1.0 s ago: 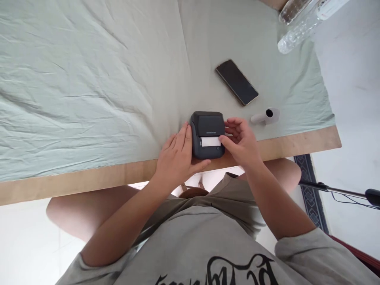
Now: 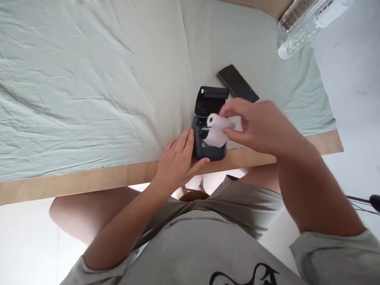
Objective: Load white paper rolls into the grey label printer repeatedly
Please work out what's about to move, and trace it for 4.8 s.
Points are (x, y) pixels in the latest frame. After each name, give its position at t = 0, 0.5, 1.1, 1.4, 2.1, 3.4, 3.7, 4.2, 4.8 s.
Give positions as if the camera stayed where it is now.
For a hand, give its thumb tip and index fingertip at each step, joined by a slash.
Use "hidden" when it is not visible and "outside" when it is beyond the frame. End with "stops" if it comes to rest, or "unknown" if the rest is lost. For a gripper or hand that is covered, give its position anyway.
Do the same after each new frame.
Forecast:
grey label printer: (210, 135) (211, 132) (211, 132) (211, 132) (210, 135) (214, 135) (215, 137) (212, 139) (216, 138)
white paper roll with narrow core: (218, 126) (243, 120) (241, 115) stops
white paper roll with wide core: (271, 119) (271, 119) (266, 119) (271, 118) (213, 122) (220, 135) hidden hidden hidden
left hand: (209, 158)/(193, 130) (208, 157)/(193, 130) (206, 154)/(193, 130) (205, 154)/(194, 130) (205, 155)/(194, 130) (190, 97)/(183, 84) (214, 97)/(211, 92) (227, 103)/(216, 113) (232, 107)/(220, 115)
right hand: (225, 132)/(222, 120) (233, 121)/(238, 118) (258, 120)/(263, 106) (261, 120)/(270, 107) (215, 125)/(208, 120) (217, 147)/(214, 152) (218, 149)/(216, 152) (248, 134)/(238, 137) (234, 135)/(235, 137)

